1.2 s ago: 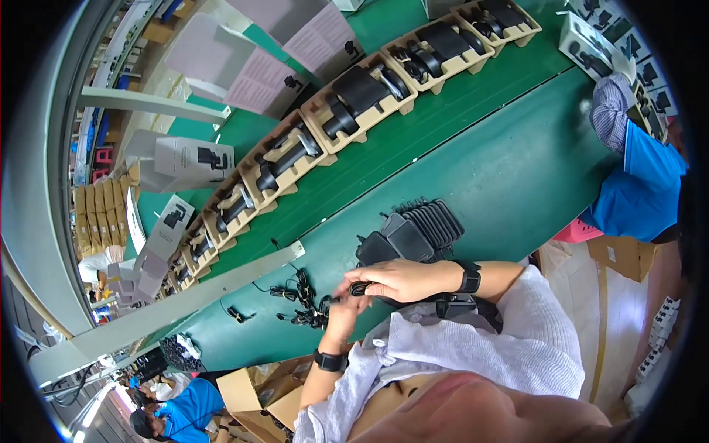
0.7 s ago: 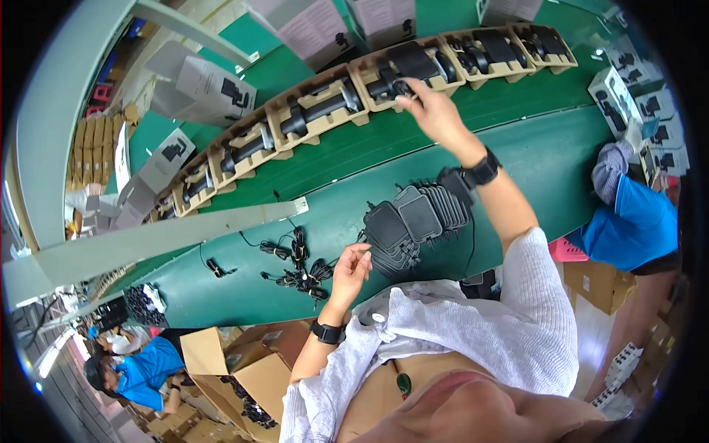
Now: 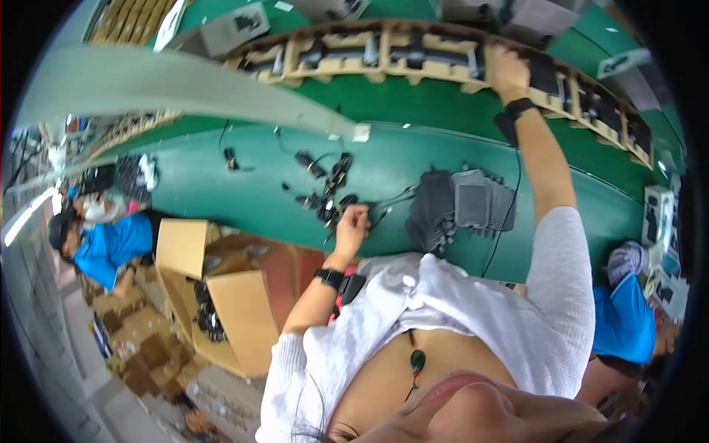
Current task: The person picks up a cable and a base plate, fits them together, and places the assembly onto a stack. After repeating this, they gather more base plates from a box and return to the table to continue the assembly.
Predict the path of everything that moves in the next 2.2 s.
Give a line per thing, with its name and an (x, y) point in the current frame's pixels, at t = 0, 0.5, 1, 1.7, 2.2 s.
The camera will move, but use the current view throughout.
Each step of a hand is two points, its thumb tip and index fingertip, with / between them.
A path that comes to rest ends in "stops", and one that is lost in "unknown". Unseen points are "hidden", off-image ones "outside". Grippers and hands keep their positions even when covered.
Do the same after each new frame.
coiled black cable: hidden hidden (315, 167) (304, 143) (385, 168)
left hand: (365, 214)/(366, 210) (343, 197)/(345, 192) (304, 172)/(305, 154) (303, 155)/(297, 153) (366, 178)/(357, 149)
right hand: (499, 56)/(504, 48) (509, 51)/(513, 52) (508, 61)/(511, 58) (495, 71)/(508, 65) (381, 179)/(388, 158)

